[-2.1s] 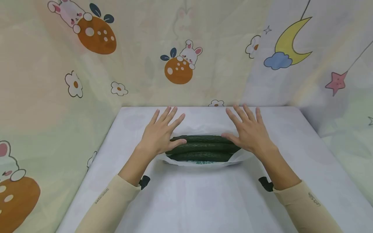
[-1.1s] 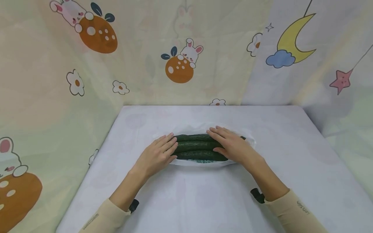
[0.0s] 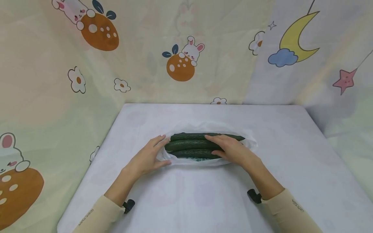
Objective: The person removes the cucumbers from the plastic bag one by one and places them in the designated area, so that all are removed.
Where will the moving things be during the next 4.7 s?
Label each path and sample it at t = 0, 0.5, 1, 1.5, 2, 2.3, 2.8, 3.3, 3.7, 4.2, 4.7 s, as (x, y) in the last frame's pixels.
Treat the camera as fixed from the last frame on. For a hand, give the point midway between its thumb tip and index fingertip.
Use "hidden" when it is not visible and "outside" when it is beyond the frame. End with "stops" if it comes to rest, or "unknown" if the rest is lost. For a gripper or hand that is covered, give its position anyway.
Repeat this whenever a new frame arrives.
dark green cucumber: (202, 145) (202, 145) (201, 144) (200, 145) (201, 144) (200, 144) (201, 144) (201, 135) (214, 125) (237, 118) (251, 119)
left hand: (170, 152) (168, 153) (166, 156) (165, 157) (166, 161) (165, 162) (164, 163) stops
right hand: (211, 147) (209, 145) (208, 145) (206, 147) (207, 146) (207, 146) (208, 146) (214, 140) (229, 132) (252, 127) (266, 129)

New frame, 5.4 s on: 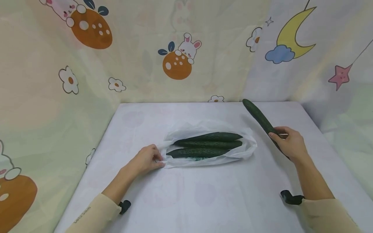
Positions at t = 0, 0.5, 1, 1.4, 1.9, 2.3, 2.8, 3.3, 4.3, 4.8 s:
dark green cucumber: (266, 126) (266, 131) (267, 132) (263, 133) stops
right hand: (275, 131) (273, 135) (273, 136) (271, 137) (263, 130) (259, 124) (251, 121) (236, 126) (214, 139) (210, 143)

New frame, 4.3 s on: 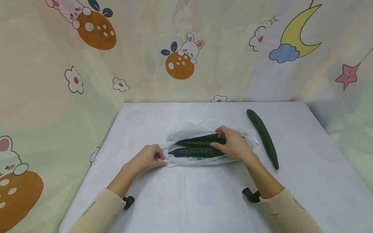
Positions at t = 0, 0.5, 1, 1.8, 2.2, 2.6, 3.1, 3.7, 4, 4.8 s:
thick tapered green cucumber: (200, 152) (200, 152) (200, 152) (200, 155) (200, 156) (200, 154) (199, 137) (219, 110) (239, 89) (274, 115)
right hand: (216, 139) (212, 142) (207, 147) (204, 154) (203, 157) (203, 155) (207, 142) (225, 116) (242, 102) (278, 112)

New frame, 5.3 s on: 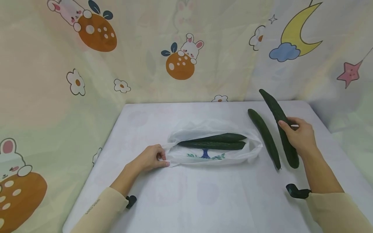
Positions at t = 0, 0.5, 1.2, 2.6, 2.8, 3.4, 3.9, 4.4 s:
thick tapered green cucumber: (283, 127) (282, 132) (277, 136) stops
right hand: (286, 120) (286, 126) (281, 130) (270, 122) (265, 121) (250, 121) (237, 125) (216, 131)

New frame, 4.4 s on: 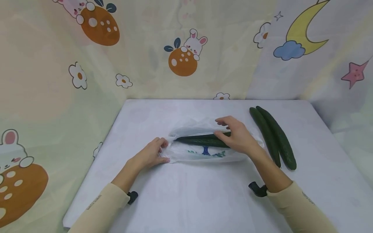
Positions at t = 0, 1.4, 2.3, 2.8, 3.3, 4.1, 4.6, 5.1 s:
long curved green cucumber: (211, 142) (206, 135) (207, 134) (208, 134) (209, 134) (206, 143) (204, 146) (199, 137)
right hand: (217, 128) (208, 140) (213, 135) (215, 136) (214, 136) (218, 142) (216, 145) (214, 137)

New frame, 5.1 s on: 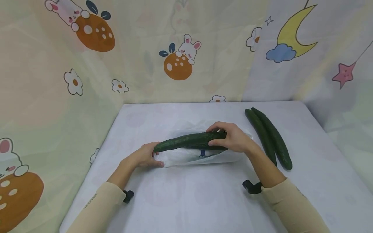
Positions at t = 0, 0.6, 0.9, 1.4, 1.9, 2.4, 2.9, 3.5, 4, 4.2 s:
long curved green cucumber: (195, 139) (213, 109) (236, 107) (263, 111) (283, 122) (286, 129) (286, 132) (283, 135) stops
right hand: (210, 139) (227, 116) (245, 114) (272, 119) (291, 127) (293, 132) (293, 134) (292, 138) (291, 134) (290, 128)

